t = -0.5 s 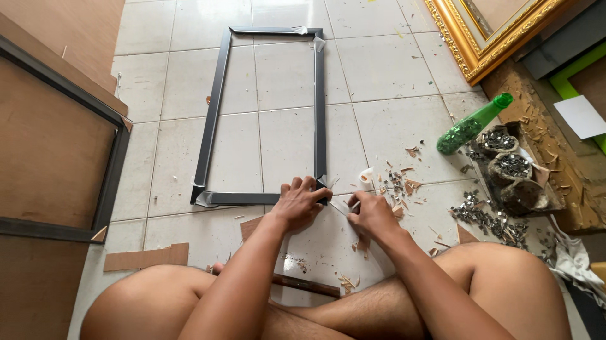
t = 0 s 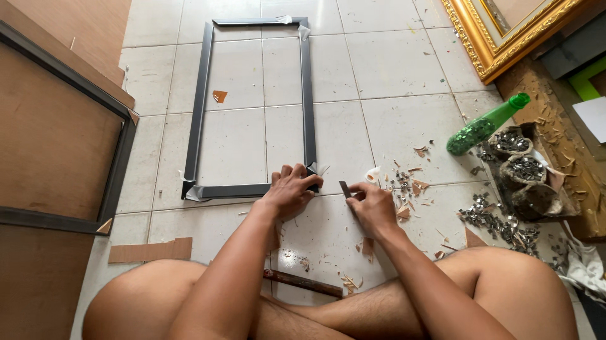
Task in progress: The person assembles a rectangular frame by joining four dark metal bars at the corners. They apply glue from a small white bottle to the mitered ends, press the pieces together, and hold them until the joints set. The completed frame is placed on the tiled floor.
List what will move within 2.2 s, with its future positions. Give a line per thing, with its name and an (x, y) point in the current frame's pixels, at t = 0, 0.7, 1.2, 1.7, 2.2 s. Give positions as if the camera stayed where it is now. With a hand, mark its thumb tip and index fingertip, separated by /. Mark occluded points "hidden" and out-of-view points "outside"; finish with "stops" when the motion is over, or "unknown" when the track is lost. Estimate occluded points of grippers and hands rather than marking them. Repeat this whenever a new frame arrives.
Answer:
thin flat metal blade: (347, 192) (332, 205) (325, 208) (341, 192) (334, 197)
right hand: (349, 202)/(347, 191) (334, 213)/(326, 207) (331, 217)/(319, 214) (346, 202)/(339, 197) (339, 208)/(330, 206)

